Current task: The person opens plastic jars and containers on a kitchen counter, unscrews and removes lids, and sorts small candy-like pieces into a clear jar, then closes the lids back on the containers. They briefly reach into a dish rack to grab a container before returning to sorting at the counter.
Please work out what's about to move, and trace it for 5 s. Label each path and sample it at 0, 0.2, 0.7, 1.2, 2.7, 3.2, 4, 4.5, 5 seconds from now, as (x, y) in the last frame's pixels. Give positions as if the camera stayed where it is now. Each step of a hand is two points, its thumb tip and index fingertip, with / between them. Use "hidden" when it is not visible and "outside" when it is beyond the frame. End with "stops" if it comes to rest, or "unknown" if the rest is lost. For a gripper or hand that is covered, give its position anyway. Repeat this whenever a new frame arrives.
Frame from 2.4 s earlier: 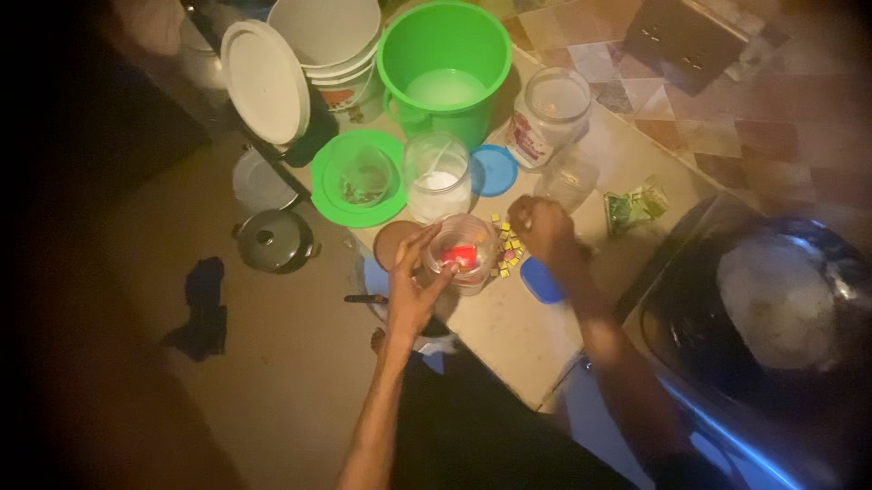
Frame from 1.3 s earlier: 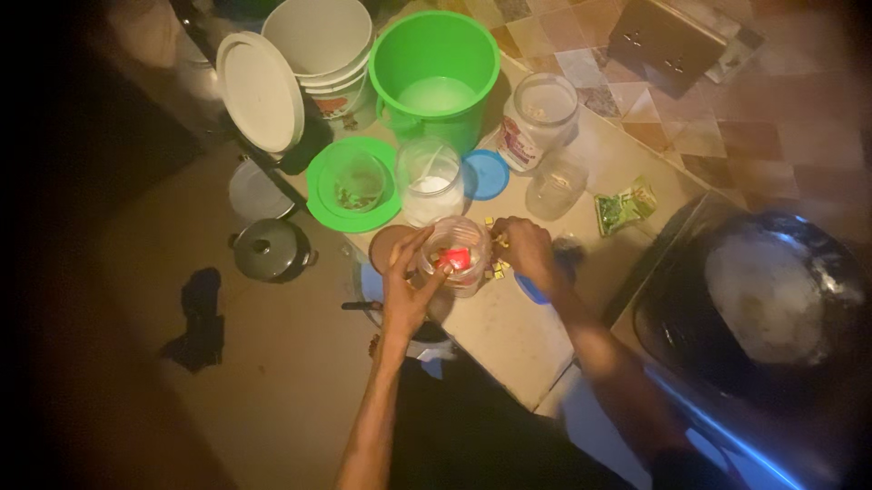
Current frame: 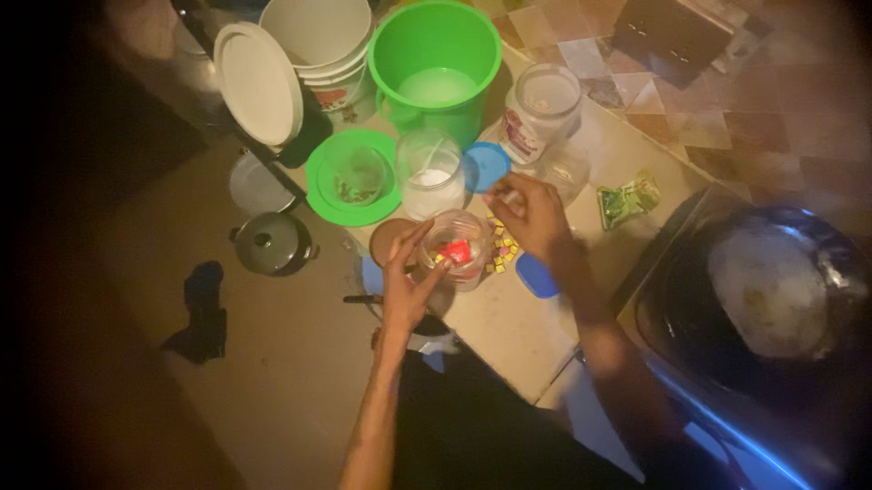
right hand: (488, 198)/(494, 192) (496, 251)/(505, 241) (480, 220)/(476, 203) (497, 258)/(494, 246) (484, 258)/(499, 249) (486, 225)/(484, 202) (498, 247)/(495, 233) (491, 225)/(493, 210) (496, 235)/(487, 223)

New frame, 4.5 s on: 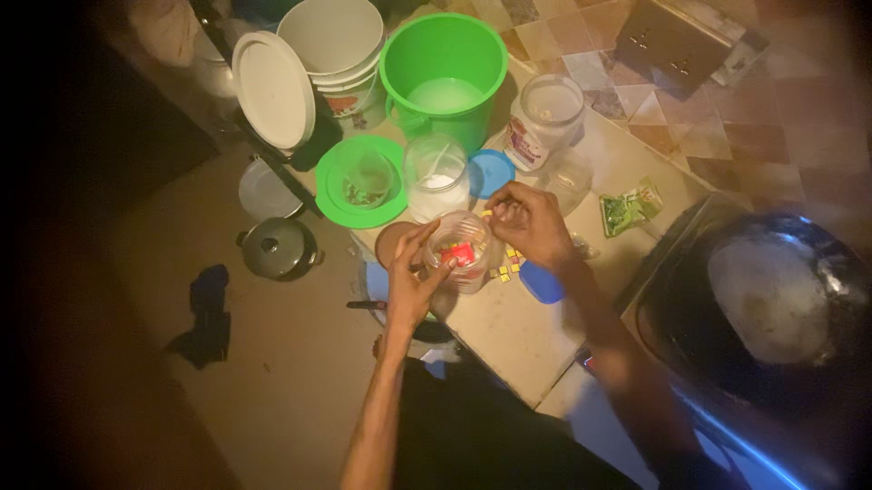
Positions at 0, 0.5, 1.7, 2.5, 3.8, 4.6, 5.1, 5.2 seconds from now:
right hand: (493, 224)/(496, 209) (498, 236)/(489, 224) (493, 269)/(495, 251) (503, 207)/(505, 193) (506, 229)/(509, 222) (501, 275)/(496, 266) (501, 213)/(504, 204) (510, 234)/(511, 227)

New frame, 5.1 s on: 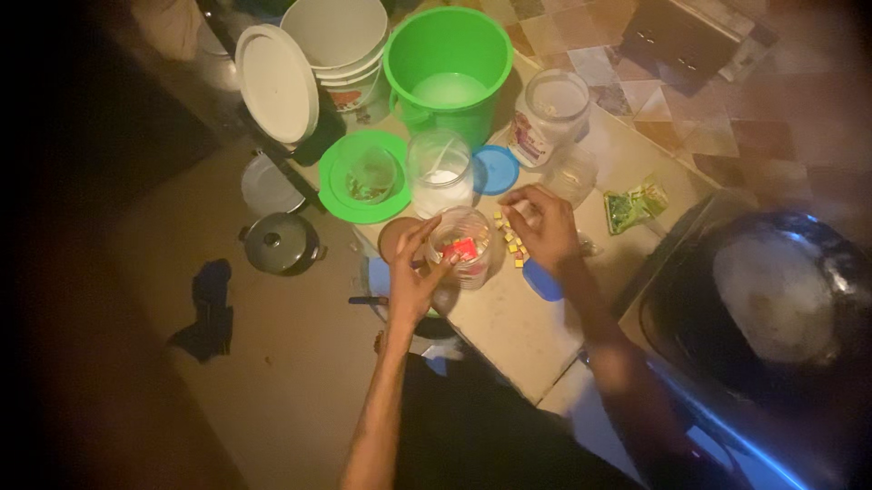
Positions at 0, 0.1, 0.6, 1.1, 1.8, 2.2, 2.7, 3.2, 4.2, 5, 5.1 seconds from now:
right hand: (505, 209)/(509, 200) (514, 231)/(515, 224) (512, 251)/(517, 238) (496, 225)/(496, 198) (497, 226)/(488, 214) (497, 221)/(490, 208) (497, 203)/(489, 195) (492, 238)/(491, 230) (495, 248)/(492, 222) (495, 212)/(494, 199) (497, 223)/(497, 204)

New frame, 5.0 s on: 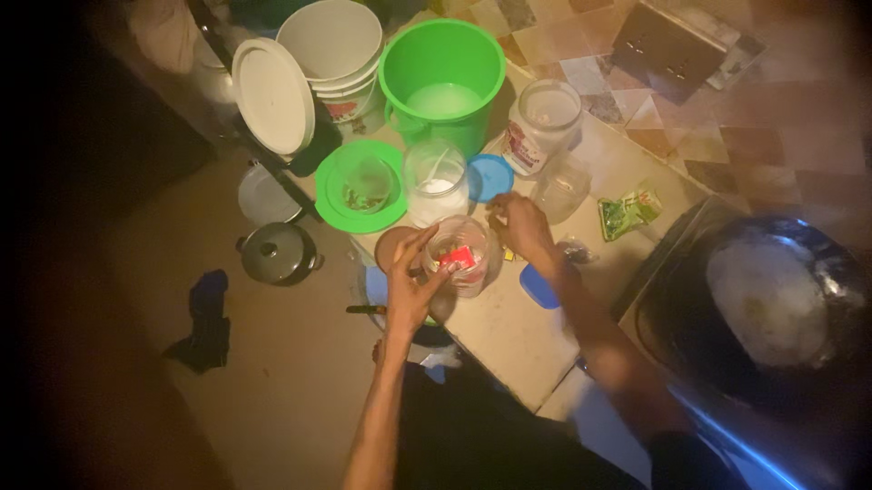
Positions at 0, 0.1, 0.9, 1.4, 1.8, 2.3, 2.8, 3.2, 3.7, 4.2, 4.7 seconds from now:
right hand: (491, 219)/(490, 206) (493, 230)/(493, 211) (473, 220)/(462, 191) (492, 209)/(491, 196) (504, 248)/(502, 239) (480, 217)/(480, 204) (502, 235)/(500, 222) (494, 205)/(493, 193) (505, 215)/(510, 207) (499, 204)/(504, 195) (494, 222)/(496, 217)

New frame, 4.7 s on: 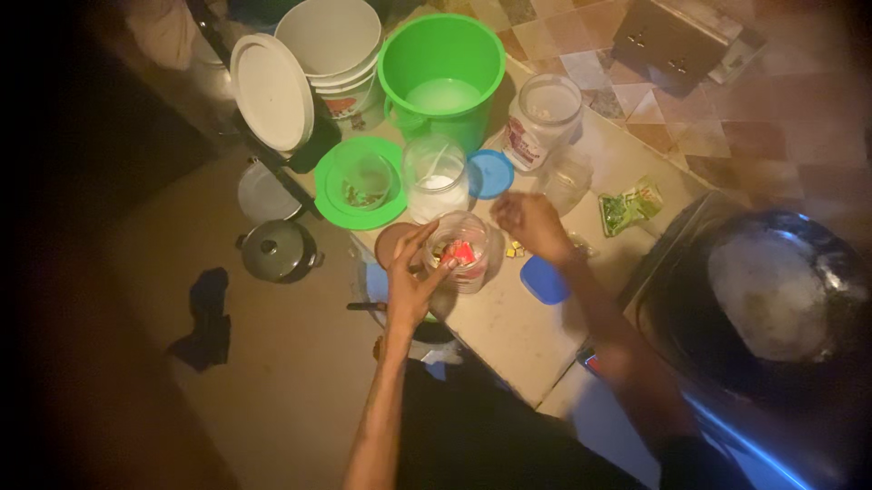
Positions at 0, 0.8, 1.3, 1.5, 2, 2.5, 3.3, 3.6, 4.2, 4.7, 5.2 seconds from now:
small yellow wrapped cube: hidden hidden hidden hidden hidden hidden (500, 205) (462, 242) hidden hidden hidden
right hand: (495, 217)/(496, 212) (484, 207)/(482, 197) (513, 240)/(508, 225) (511, 231)/(503, 224) (508, 230)/(508, 218) (500, 200)/(498, 190) (503, 214)/(500, 201) (494, 205)/(491, 192) (509, 242)/(511, 236) (497, 206)/(499, 200) (519, 233)/(522, 229)

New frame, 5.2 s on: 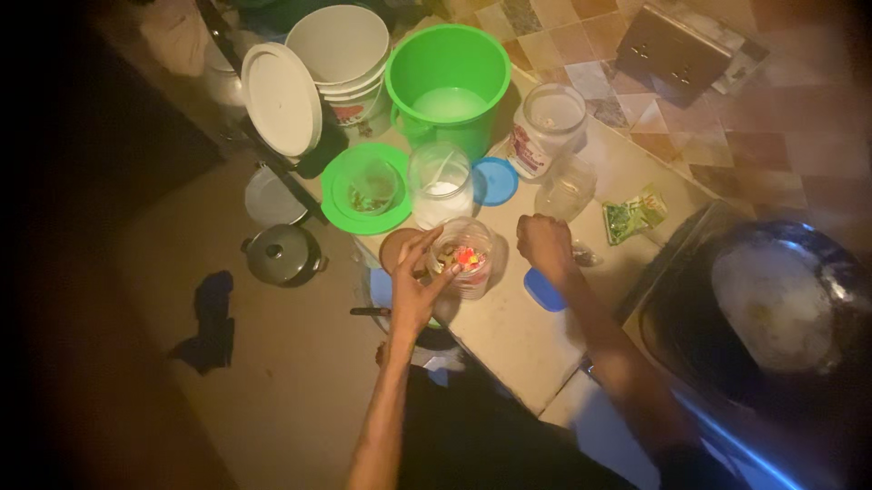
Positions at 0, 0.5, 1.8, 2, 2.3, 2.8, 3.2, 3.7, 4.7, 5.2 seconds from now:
clear plastic candy jar: (462, 259) (462, 256) (459, 259) (461, 258) (462, 259) (460, 258) (464, 259) (463, 259) (468, 277) (469, 277)
left hand: (459, 268)/(441, 227) (459, 268)/(439, 227) (457, 268)/(439, 229) (458, 270)/(440, 228) (459, 270)/(441, 228) (455, 270)/(439, 228) (460, 268)/(442, 228) (460, 268)/(442, 227) (461, 299)/(447, 256) (461, 298)/(447, 253)
right hand: (521, 239)/(524, 235) (491, 208)/(491, 201) (531, 245)/(534, 230) (535, 252)/(536, 238) (494, 212)/(496, 196) (542, 228)/(549, 209) (561, 252)/(562, 230) (521, 237)/(521, 222) (471, 325)/(470, 250) (467, 316)/(482, 244)

